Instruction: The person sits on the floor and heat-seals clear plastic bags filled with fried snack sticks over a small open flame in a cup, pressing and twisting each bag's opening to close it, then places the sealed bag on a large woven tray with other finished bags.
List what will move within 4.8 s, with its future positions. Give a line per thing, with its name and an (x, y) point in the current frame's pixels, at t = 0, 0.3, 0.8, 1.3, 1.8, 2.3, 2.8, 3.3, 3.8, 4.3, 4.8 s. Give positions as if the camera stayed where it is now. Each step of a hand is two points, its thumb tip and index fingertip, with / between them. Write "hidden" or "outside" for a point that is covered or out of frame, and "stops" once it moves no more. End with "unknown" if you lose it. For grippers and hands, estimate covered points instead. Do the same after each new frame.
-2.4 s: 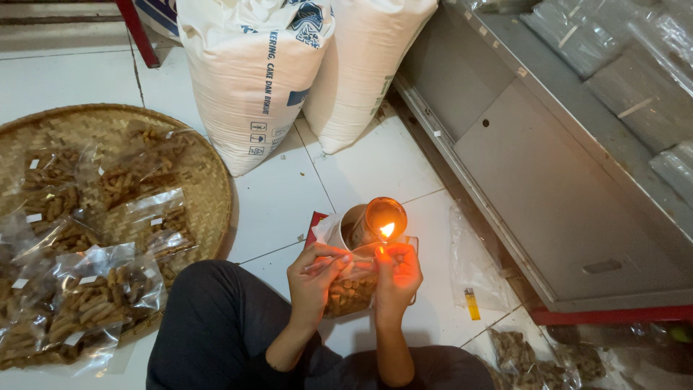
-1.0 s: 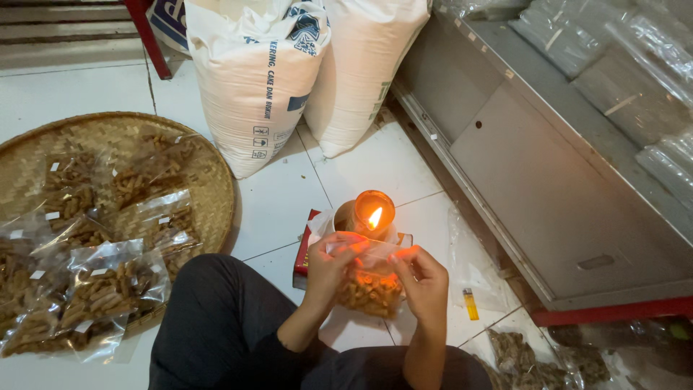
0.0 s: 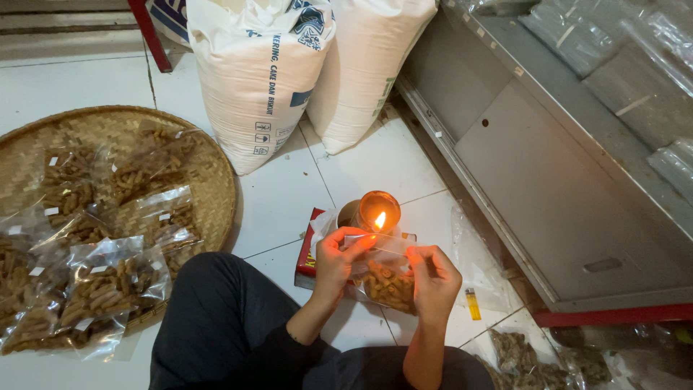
clear bag of snack sticks: (388, 280) (390, 281) (394, 282) (397, 283) (399, 285) (400, 285) (399, 286) (398, 287) (399, 288) (394, 291) (381, 302)
left hand: (370, 240)/(368, 238) (370, 239)/(369, 238) (371, 239)/(370, 238) (369, 240)/(370, 239) (369, 240)/(369, 239) (367, 239)/(369, 239) (368, 240)/(368, 239) (367, 240)/(369, 239) (367, 240)/(369, 240) (370, 248)/(372, 247) (383, 298)/(379, 289)
right hand: (414, 252)/(410, 255) (417, 251)/(413, 255) (424, 253)/(421, 257) (427, 256)/(424, 259) (431, 260)/(427, 263) (433, 262)/(430, 264) (441, 267)/(434, 269) (443, 277)/(433, 277) (444, 280)/(435, 280) (450, 284)/(442, 282) (393, 291)/(399, 283)

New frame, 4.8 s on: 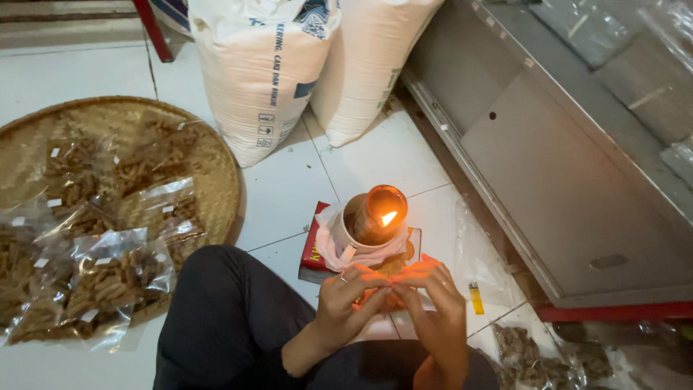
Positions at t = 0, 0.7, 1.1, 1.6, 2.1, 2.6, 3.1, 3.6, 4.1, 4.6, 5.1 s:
clear bag of snack sticks: (384, 297) outside stops
clear bag of snack sticks: (135, 175) (135, 175) (135, 175) (135, 175) (135, 175) (141, 210) (120, 211) (288, 337) (312, 304) (357, 270) (359, 274)
left hand: (386, 292)/(382, 283) (165, 218)/(159, 220) (269, 209)/(251, 177) (256, 239)/(260, 206) (213, 305)/(227, 279) (184, 216)/(188, 194) (158, 190)/(158, 188) (340, 307)/(344, 296) (202, 307)/(163, 272) (358, 308)/(343, 227) (365, 302)/(356, 237)
right hand: (397, 285)/(402, 278) (389, 280)/(387, 268) (364, 290)/(363, 277) (366, 284)/(365, 273) (350, 300)/(349, 283) (339, 302)/(339, 287) (331, 289)/(329, 268) (309, 327)/(303, 290) (333, 325)/(348, 274) (352, 291)/(367, 243) (368, 276)/(370, 246)

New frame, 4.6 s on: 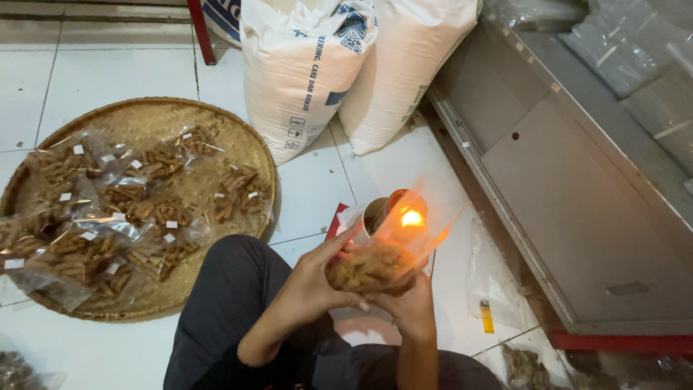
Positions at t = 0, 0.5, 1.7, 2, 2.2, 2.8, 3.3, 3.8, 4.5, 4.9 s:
clear bag of snack sticks: (377, 263) (378, 267) (377, 290) (375, 294) (378, 299) (384, 295) (389, 274) (388, 271) (384, 269) (382, 264)
left hand: (369, 310)/(361, 230) (376, 304)/(373, 241) (352, 256)/(364, 257) (353, 244)/(364, 250) (382, 279)/(384, 256) (370, 263)/(390, 261) (378, 258)/(365, 266) (381, 258)/(384, 239) (386, 260)/(387, 256) (389, 247)/(386, 246)
right hand: (364, 294)/(382, 250) (381, 281)/(384, 252) (425, 278)/(409, 274) (430, 272)/(415, 270) (434, 275)/(421, 271) (446, 280)/(437, 268) (432, 273)/(420, 270) (429, 271)/(416, 270) (401, 266)/(403, 258) (404, 253)/(404, 252)

